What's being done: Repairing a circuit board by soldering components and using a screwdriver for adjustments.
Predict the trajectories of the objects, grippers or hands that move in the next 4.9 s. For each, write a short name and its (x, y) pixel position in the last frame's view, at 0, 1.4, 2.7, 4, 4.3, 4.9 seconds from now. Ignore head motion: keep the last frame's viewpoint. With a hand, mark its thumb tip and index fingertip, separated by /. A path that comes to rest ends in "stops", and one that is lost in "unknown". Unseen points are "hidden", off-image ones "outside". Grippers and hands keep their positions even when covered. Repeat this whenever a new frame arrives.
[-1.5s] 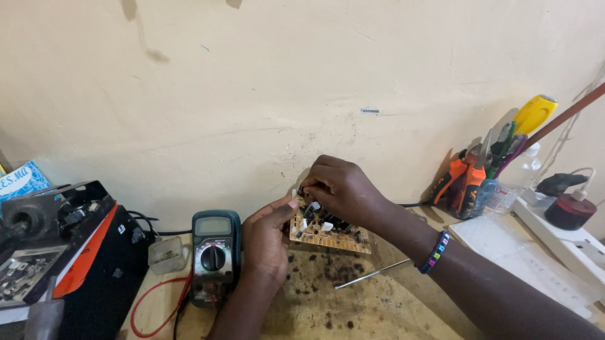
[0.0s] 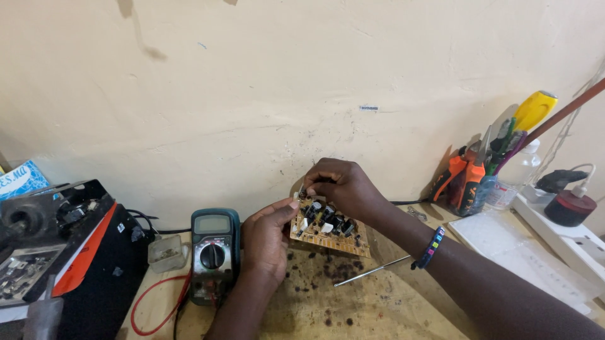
tan circuit board: (330, 229) (329, 236) (323, 231) (321, 231) (322, 229) (316, 235)
left hand: (299, 206)/(296, 196) (299, 214)/(296, 206) (296, 196)/(292, 191) stops
right hand: (308, 184)/(304, 189) (310, 197)/(308, 202) (298, 195)/(304, 194) (301, 197)/(298, 194) (317, 185)/(305, 184) (314, 193)/(303, 189)

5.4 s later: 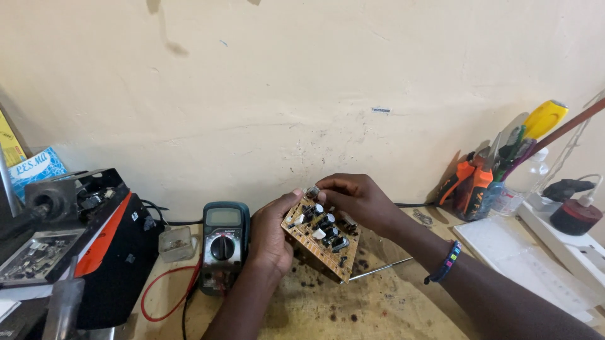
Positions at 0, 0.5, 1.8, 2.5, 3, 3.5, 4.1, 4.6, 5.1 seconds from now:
tan circuit board: (322, 233) (328, 213) (307, 210) (306, 214) (300, 217) (299, 222) stops
metal tweezers: (364, 218) (364, 218) (364, 218) (364, 218) (364, 218) (335, 214) (337, 196) (338, 183) (337, 188)
left hand: (310, 185)/(305, 184) (319, 195)/(308, 176) (326, 193)/(308, 175) (316, 194)/(320, 176) (285, 182)/(312, 178) (280, 183)/(306, 174) (282, 179)/(311, 175) (285, 173)/(300, 180) (280, 175)/(298, 185)
right hand: (321, 196)/(311, 189) (334, 184)/(315, 173) (327, 177)/(321, 180) (334, 180)/(324, 177) (370, 212)/(374, 209) (364, 200)/(362, 192) (352, 190)/(334, 164) (330, 182)/(322, 184) (332, 180)/(320, 178)

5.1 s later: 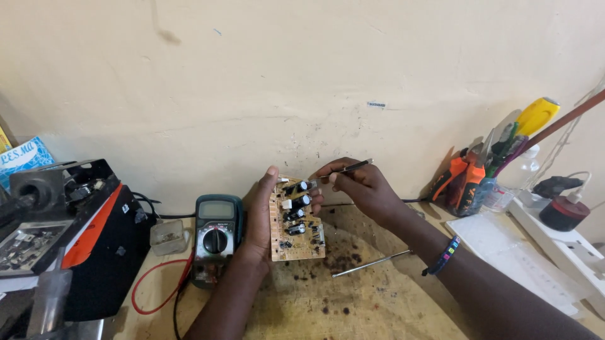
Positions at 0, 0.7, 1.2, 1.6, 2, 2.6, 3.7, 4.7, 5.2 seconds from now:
tan circuit board: (296, 219) (296, 219) (296, 219) (297, 220) (293, 218) (293, 221) (291, 221) (314, 215) (347, 220)
metal tweezers: (344, 170) (355, 158) (352, 162) (343, 170) (340, 172) (349, 164) (347, 169) (351, 187) (368, 175)
left hand: (278, 167)/(296, 179) (285, 169)/(318, 188) (288, 173)/(302, 178) (294, 174)/(296, 179) (293, 176)/(300, 178) (285, 169)/(317, 188) (283, 175)/(312, 182) (284, 183)/(290, 166) (309, 192)/(310, 181)
right hand: (330, 174)/(318, 172) (336, 169)/(341, 162) (328, 176)/(332, 170) (322, 183)/(324, 183) (325, 183)/(321, 183) (326, 176)/(328, 170) (316, 186)/(320, 179) (324, 194)/(319, 192) (343, 197)/(336, 194)

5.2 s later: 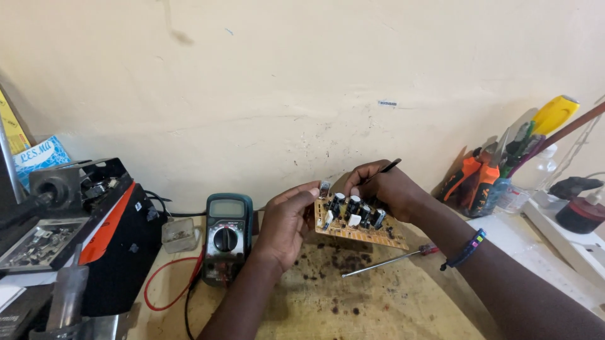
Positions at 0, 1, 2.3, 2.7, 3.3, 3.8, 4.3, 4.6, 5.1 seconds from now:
tan circuit board: (357, 219) (341, 244) (341, 248) (342, 247) (343, 247) (343, 247) (340, 227) (344, 233) (349, 225)
metal tweezers: (378, 174) (344, 173) (338, 191) (341, 189) (337, 189) (336, 203) (371, 179) (378, 185) (380, 197)
left hand: (319, 191)/(320, 180) (315, 212)/(316, 203) (322, 211)/(317, 205) (322, 214)/(318, 208) (319, 213)/(319, 207) (317, 207)/(317, 202) (307, 202)/(306, 194) (312, 207)/(312, 198) (317, 199)/(312, 185)
right hand: (353, 197)/(346, 194) (329, 187)/(324, 186) (325, 202)/(323, 199) (327, 201)/(326, 197) (340, 189)/(329, 192) (322, 204)/(322, 208) (351, 183)/(348, 190) (377, 207)/(382, 208) (386, 208)/(385, 211)

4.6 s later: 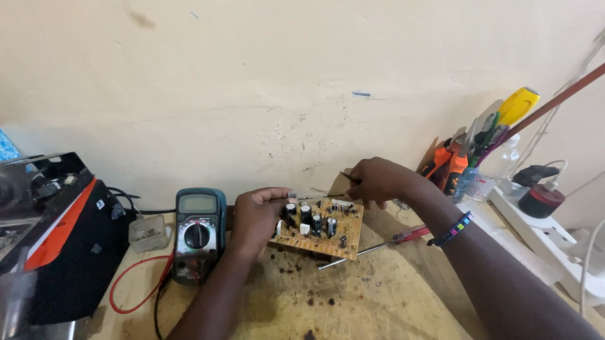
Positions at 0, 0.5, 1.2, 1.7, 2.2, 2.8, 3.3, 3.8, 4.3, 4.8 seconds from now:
tan circuit board: (317, 226) (319, 218) (292, 232) (201, 295) (234, 272) (260, 284) stops
metal tweezers: (352, 178) (353, 190) hidden hidden hidden (307, 215) stops
teal digital multimeter: (199, 235) (199, 235) (199, 235) (199, 235) (199, 235) (154, 250) (95, 265) outside (87, 336) (87, 336)
left hand: (288, 201)/(288, 192) (292, 193)/(287, 179) (263, 208)/(258, 188) (160, 261)/(171, 246) (230, 220)/(243, 199) (312, 208)/(316, 213) (304, 211)/(305, 212) (287, 220)/(293, 219) (293, 221)/(292, 220) (258, 197)/(263, 194)
right hand: (353, 199)/(358, 200) (362, 201)/(361, 204) (335, 197)/(331, 194) (179, 234)/(193, 239) (253, 199)/(253, 195) (174, 227)/(193, 207) (105, 227)/(143, 215) (62, 330)/(105, 313) (199, 189)/(201, 193) (286, 194)/(280, 198)

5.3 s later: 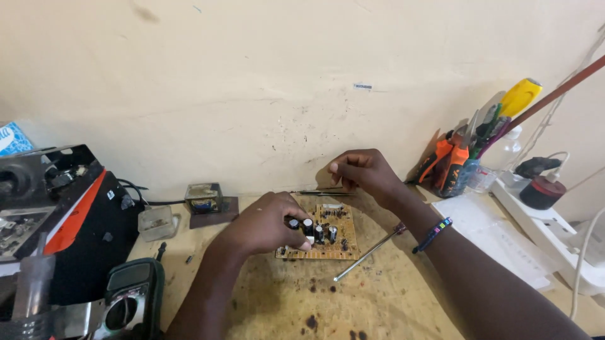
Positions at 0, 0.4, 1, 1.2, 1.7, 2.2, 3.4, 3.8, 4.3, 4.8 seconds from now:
tan circuit board: (320, 232) (265, 189) (276, 255) stops
red-handled screwdriver: (375, 247) (375, 247) (375, 247) (375, 247) (389, 231) (324, 163) (327, 164) (331, 162) (327, 166) (333, 163)
left hand: (308, 248)/(304, 221) (255, 201)/(246, 176) (273, 206)/(274, 203) (286, 179)/(292, 179) (387, 247)/(373, 238) (306, 167)/(313, 167) (270, 161)/(276, 162) (270, 176)/(276, 178) (281, 194)/(289, 195) (283, 193)/(290, 193)
right hand: (333, 165)/(328, 169) (340, 169)/(333, 172) (350, 193)/(343, 189) (409, 216)/(387, 214) (378, 203)/(373, 208) (357, 138)/(355, 133) (348, 144)/(352, 135) (354, 140)/(359, 131) (349, 144)/(354, 138) (359, 137)/(365, 132)

